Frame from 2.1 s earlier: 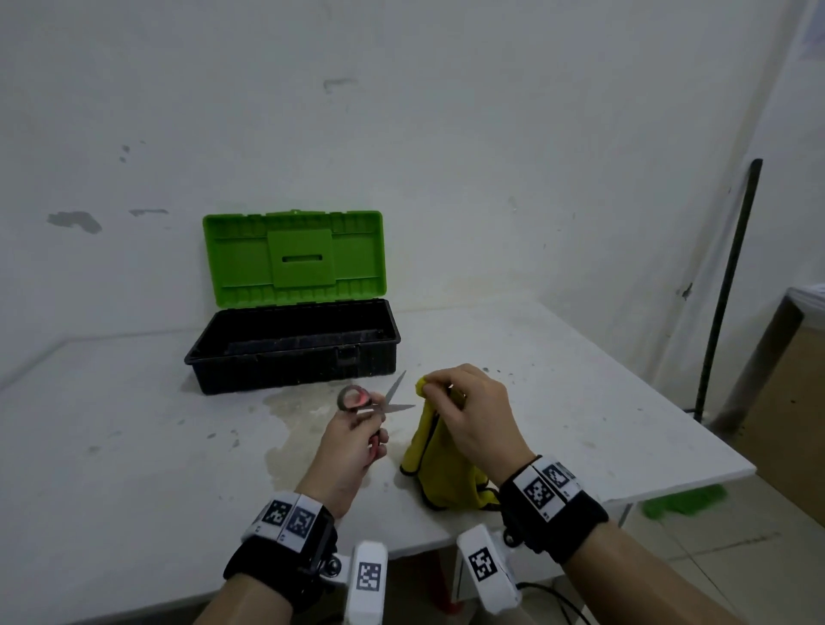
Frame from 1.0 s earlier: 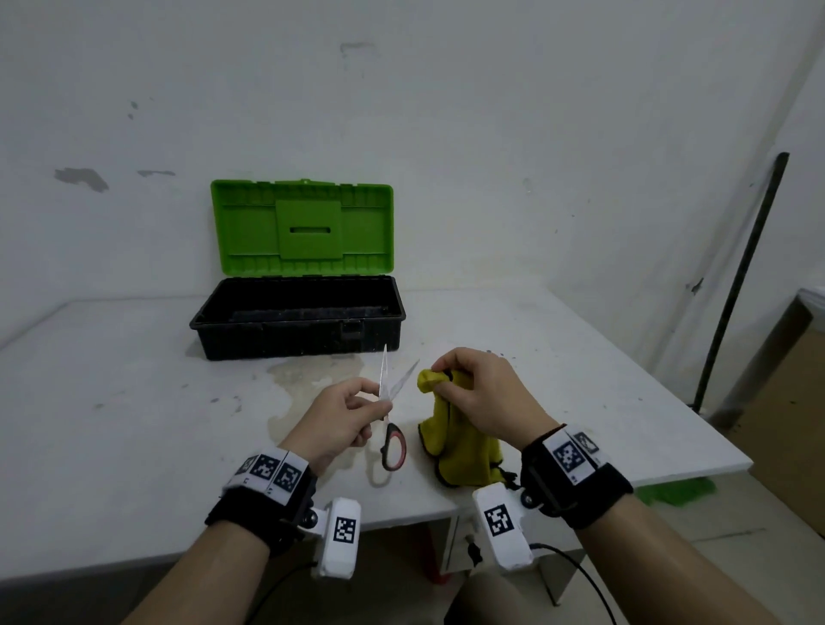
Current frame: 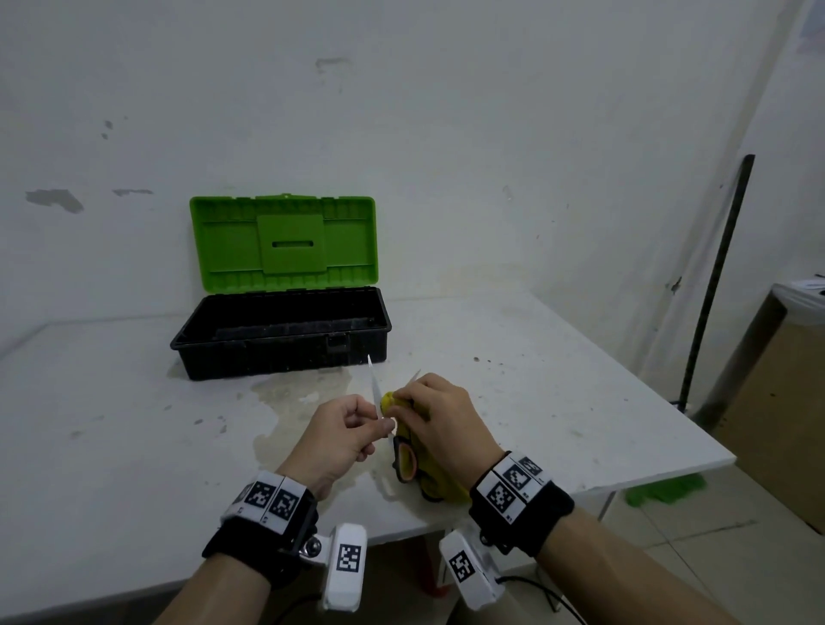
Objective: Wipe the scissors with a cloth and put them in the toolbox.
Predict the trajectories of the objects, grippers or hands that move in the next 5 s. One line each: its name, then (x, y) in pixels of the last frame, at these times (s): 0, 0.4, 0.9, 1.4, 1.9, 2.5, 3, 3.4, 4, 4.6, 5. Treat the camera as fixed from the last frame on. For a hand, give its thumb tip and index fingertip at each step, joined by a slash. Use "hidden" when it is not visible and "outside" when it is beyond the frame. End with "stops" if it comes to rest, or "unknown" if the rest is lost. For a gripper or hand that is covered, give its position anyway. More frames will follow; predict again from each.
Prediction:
red and black handled scissors: (388, 416) (387, 414) (384, 429) (386, 416) (390, 423) (382, 417) (385, 422) (385, 426) (373, 439) (373, 442) (385, 454)
yellow cloth: (432, 459) (427, 448) (436, 458) (441, 450) (448, 441) (435, 446) (429, 462) (427, 461) (431, 450) (427, 463) (433, 470)
left hand: (390, 422)/(378, 424) (391, 418)/(379, 421) (388, 430)/(381, 431) (390, 421)/(378, 423) (394, 429)/(380, 427) (385, 421)/(375, 422) (390, 425)/(378, 423) (392, 429)/(381, 428) (376, 443)/(378, 437) (376, 442)/(366, 440) (387, 455)/(378, 451)
right hand: (392, 407)/(392, 403) (399, 399)/(396, 400) (410, 385)/(408, 392) (414, 379)/(414, 380) (432, 363)/(430, 365) (400, 389)/(398, 395) (394, 400)/(393, 403) (396, 398)/(393, 402) (412, 398)/(404, 391) (389, 419)/(383, 410) (388, 421)/(388, 418)

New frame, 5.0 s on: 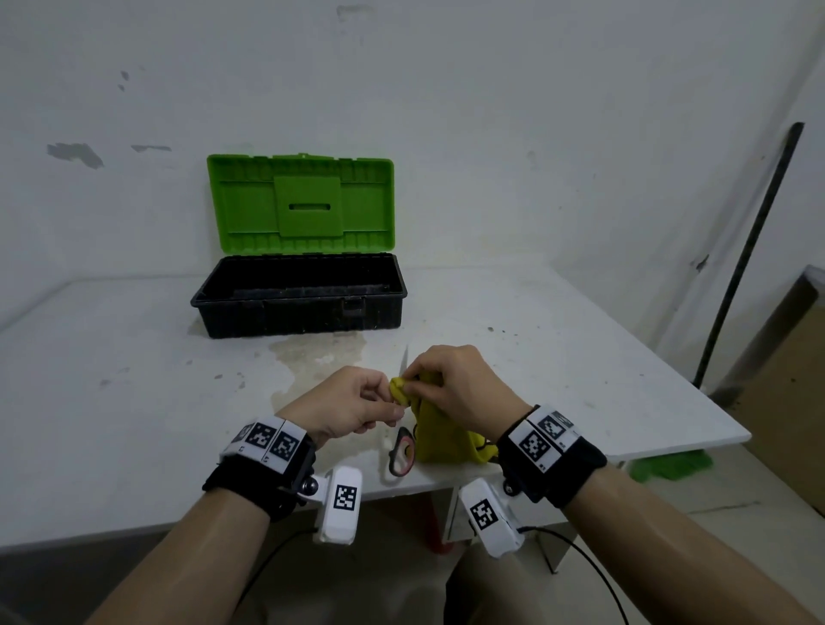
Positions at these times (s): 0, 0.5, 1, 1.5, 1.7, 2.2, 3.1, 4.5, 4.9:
red and black handled scissors: (400, 414) (404, 417) (409, 414) (409, 409) (411, 408) (404, 406) (398, 387) (391, 375) (397, 372)
yellow cloth: (446, 430) (446, 421) (447, 409) (448, 410) (448, 427) (447, 431) (446, 441) (420, 458) (420, 471)
left hand: (401, 415)/(392, 410) (406, 418)/(396, 413) (410, 416)/(399, 411) (411, 411)/(401, 410) (413, 416)/(403, 411) (396, 381)/(405, 400) (396, 369)/(404, 390) (394, 367)/(402, 376) (397, 366)/(396, 375)
right hand: (404, 381)/(404, 378) (410, 366)/(408, 366) (418, 344)/(415, 347) (419, 343)/(416, 346) (410, 369)/(409, 369) (408, 372)/(407, 370) (405, 391)/(398, 388) (391, 388)/(386, 392) (388, 397)/(380, 403)

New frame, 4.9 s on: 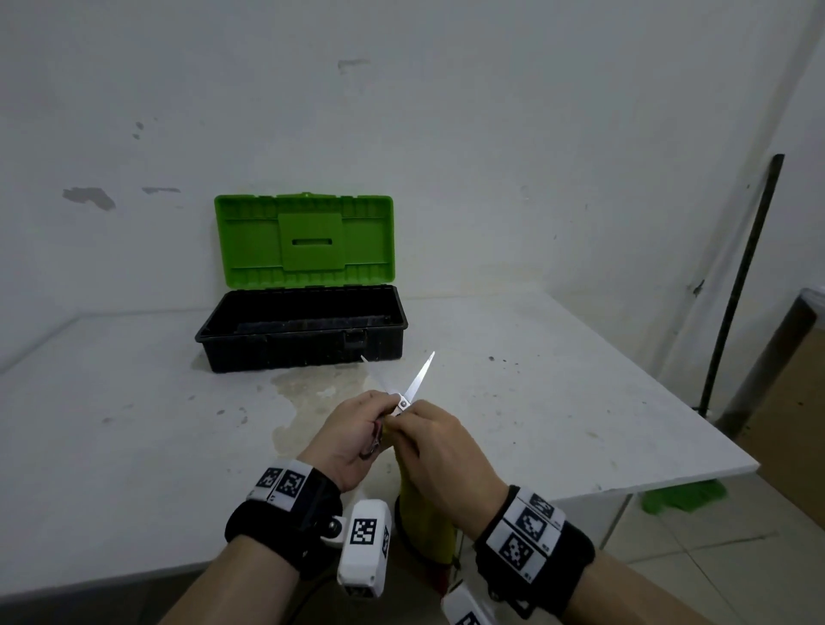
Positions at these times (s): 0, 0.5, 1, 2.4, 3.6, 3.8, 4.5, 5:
red and black handled scissors: (398, 406) (397, 410) (398, 407) (398, 406) (398, 391) (404, 379) (385, 369) (382, 332)
yellow cloth: (423, 509) (419, 503) (421, 516) (442, 498) (477, 394) stops
left hand: (399, 400)/(397, 409) (399, 405)/(398, 414) (402, 403)/(406, 412) (396, 397)/(400, 408) (392, 383)/(396, 393) (374, 381)/(386, 390) (378, 393)/(383, 395) (374, 359)/(378, 361)
right hand: (390, 433)/(382, 438) (399, 418)/(392, 424) (399, 423)/(391, 432) (416, 416)/(411, 422) (421, 397)/(421, 413) (430, 383)/(431, 399) (402, 376)/(399, 386) (377, 354)/(396, 355)

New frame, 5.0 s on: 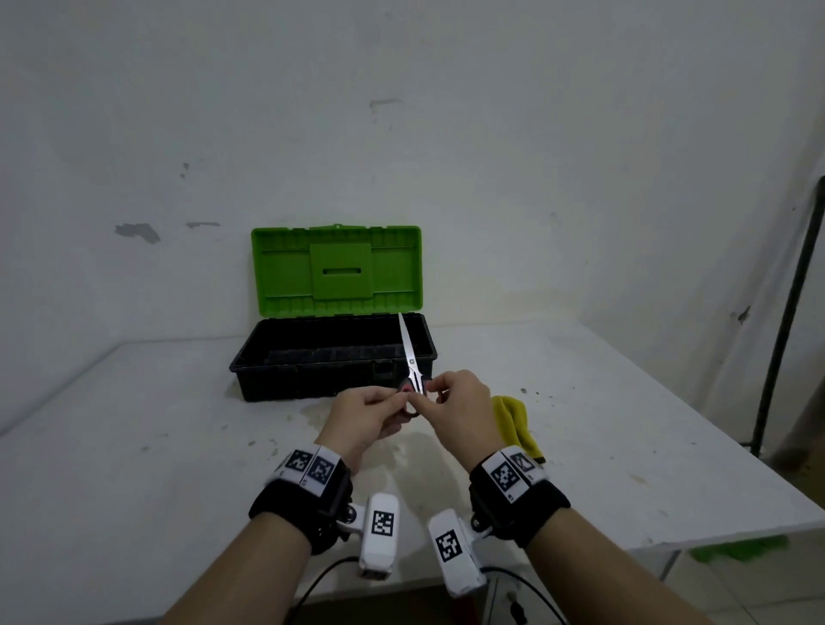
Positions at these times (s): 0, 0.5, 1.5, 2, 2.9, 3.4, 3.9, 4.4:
red and black handled scissors: (412, 366) (372, 319) hidden hidden (281, 364) hidden hidden hidden
green lid of black toolbox: (338, 271) (338, 271) (338, 271) (338, 271) (336, 268) (333, 295) (334, 330) (337, 328)
left hand: (404, 394)/(408, 396) (316, 321)/(321, 325) (247, 346)/(260, 340) (244, 340)/(248, 341) (245, 232)/(263, 243) (242, 285)/(233, 298) (245, 354)/(236, 355) (249, 356)/(242, 355)
right hand: (408, 389)/(426, 390) (366, 332)/(389, 356) (268, 362)/(282, 356) (325, 331)/(336, 341) (408, 232)/(417, 250) (405, 281)/(422, 292) (398, 352)/(425, 325) (404, 352)/(427, 322)

